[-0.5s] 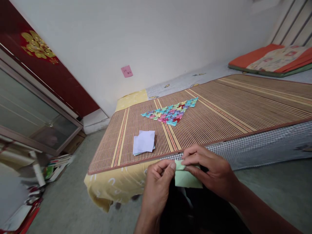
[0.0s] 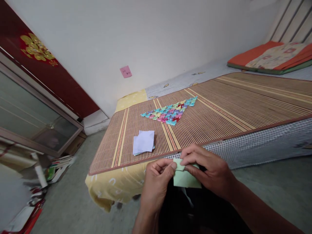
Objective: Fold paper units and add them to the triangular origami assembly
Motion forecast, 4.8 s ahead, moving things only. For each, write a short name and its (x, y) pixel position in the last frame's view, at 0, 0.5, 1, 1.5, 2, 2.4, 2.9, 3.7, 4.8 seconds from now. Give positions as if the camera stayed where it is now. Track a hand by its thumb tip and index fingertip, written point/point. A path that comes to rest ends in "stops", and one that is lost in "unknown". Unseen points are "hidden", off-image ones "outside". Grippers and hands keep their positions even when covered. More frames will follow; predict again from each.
light green paper square: (187, 174) (187, 176) (189, 175) (189, 179) (189, 180) (188, 178) (182, 169) (187, 171) (175, 165)
left hand: (178, 163)/(180, 168) (181, 162)/(185, 167) (181, 162)/(187, 168) (181, 162)/(182, 171) (183, 161)/(184, 170) (181, 161)/(181, 169) (173, 156)/(174, 161) (178, 157)/(180, 166) (165, 155)/(167, 163)
right hand: (184, 163)/(182, 166) (184, 163)/(187, 169) (183, 161)/(188, 168) (183, 163)/(186, 166) (183, 161)/(186, 166) (183, 161)/(184, 164) (190, 156)/(195, 165) (181, 159)/(183, 163) (175, 176)/(183, 183)

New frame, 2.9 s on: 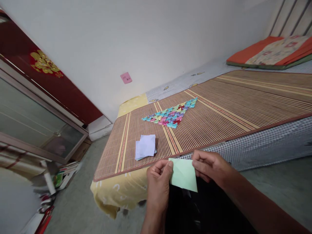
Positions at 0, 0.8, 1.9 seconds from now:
light green paper square: (183, 174) (188, 176) (176, 170)
left hand: (173, 161)/(175, 166) (179, 162)/(181, 171) (165, 159)/(168, 167)
right hand: (190, 160)/(196, 169) (181, 164)/(184, 168) (176, 182)/(185, 189)

